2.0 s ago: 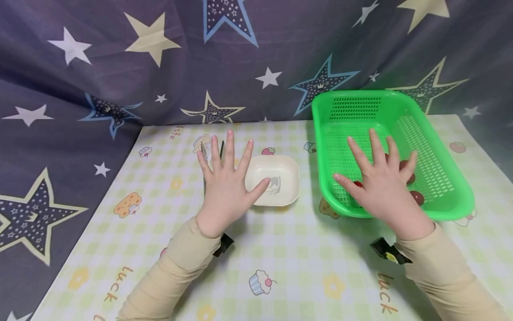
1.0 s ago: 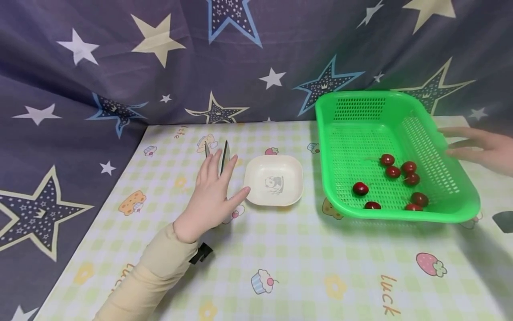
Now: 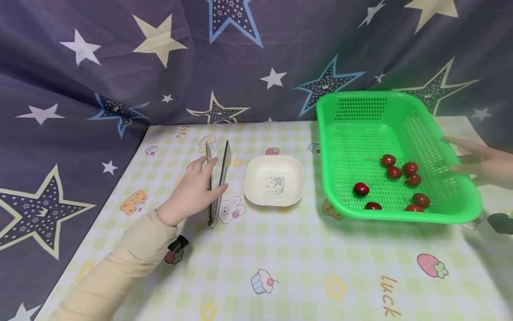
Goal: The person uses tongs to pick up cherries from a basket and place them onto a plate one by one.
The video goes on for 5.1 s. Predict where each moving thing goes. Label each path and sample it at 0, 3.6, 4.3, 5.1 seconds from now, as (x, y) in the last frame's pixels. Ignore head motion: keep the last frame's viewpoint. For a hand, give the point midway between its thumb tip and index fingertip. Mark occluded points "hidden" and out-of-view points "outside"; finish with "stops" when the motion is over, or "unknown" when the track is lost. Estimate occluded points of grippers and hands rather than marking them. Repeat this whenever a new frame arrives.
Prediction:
metal tongs: (216, 182) (206, 165) (223, 152) (263, 135)
left hand: (215, 170) (197, 171) (211, 156) (247, 140)

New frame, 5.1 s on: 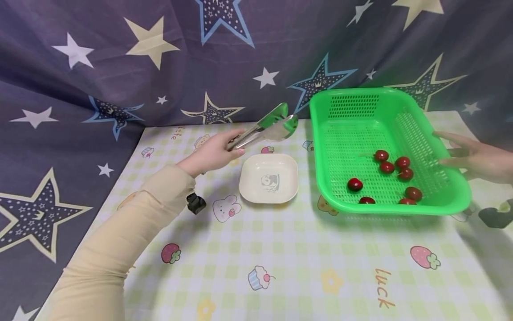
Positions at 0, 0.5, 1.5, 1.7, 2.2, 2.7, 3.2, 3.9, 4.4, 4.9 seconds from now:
metal tongs: (255, 134) (289, 133) (319, 151) (320, 152) (326, 157) (328, 159) (328, 161) (327, 158) (327, 157) (323, 150)
red cherry: (354, 185) (354, 185) (354, 185) (354, 185) (354, 185) (354, 185) (354, 185) (355, 182) (359, 177) (366, 163)
left hand: (241, 140) (271, 135) (313, 150) (316, 151) (320, 156) (321, 157) (320, 163) (318, 157) (318, 156) (313, 151)

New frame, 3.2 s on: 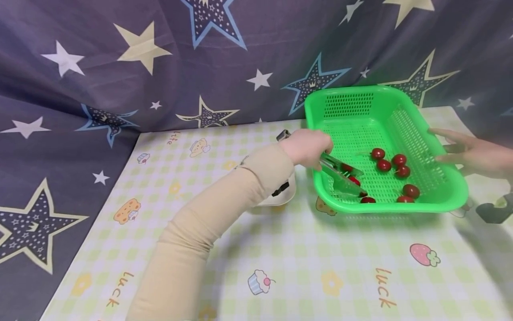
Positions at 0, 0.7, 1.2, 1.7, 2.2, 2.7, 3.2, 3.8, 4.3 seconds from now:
metal tongs: (324, 161) (323, 158) (323, 157) (318, 150) (299, 150) (275, 148) (251, 157) (241, 164) (240, 167)
red cherry: (353, 183) (352, 181) (355, 176) (362, 162) (346, 154) (323, 148) (297, 155) (282, 165) (280, 169)
left hand: (316, 164) (314, 157) (314, 157) (308, 151) (287, 151) (264, 149) (243, 159) (232, 166) (233, 168)

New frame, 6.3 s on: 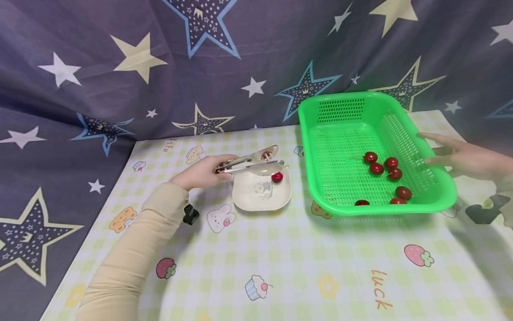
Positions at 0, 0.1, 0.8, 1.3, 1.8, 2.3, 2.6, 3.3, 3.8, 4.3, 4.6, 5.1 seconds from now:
metal tongs: (237, 166) (237, 163) (256, 153) (282, 143) (325, 140) (341, 154) (331, 165) (327, 168) (328, 168) stops
left hand: (230, 168) (230, 166) (246, 153) (268, 144) (306, 141) (324, 152) (322, 164) (320, 169) (321, 169) (323, 169) stops

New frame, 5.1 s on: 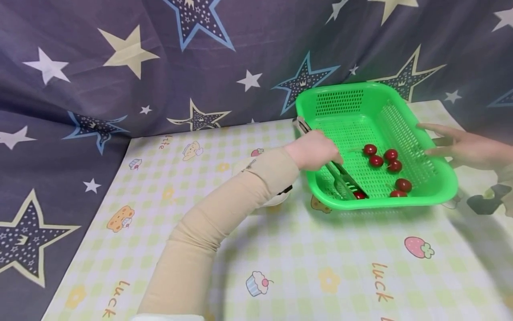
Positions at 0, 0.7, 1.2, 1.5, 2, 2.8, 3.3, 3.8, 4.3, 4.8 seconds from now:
metal tongs: (330, 164) (329, 163) (329, 154) (324, 148) (308, 144) (279, 143) (266, 145) (251, 149) (238, 152) (229, 157)
red cherry: (359, 196) (359, 195) (363, 182) (365, 174) (352, 157) (327, 146) (315, 146) (301, 146) (285, 145) (268, 150)
left hand: (323, 160) (323, 161) (320, 150) (315, 148) (297, 144) (272, 143) (260, 145) (246, 146) (231, 151) (224, 157)

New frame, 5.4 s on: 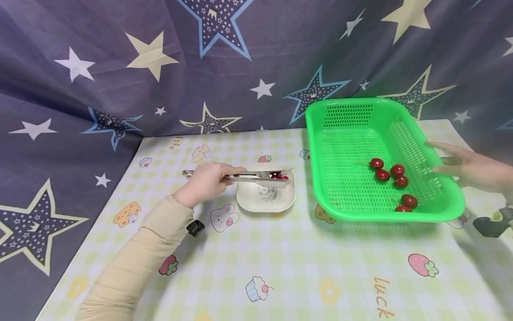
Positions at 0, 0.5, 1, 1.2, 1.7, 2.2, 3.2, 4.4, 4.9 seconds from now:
metal tongs: (237, 176) (243, 181) (244, 181) (243, 182) (242, 182) (235, 181) (244, 169) (299, 146) (314, 141)
red cherry: (277, 177) (279, 186) (279, 186) (278, 187) (275, 196) stops
left hand: (234, 175) (240, 181) (241, 182) (240, 182) (237, 181) (231, 181) (234, 170) (284, 148) (299, 142)

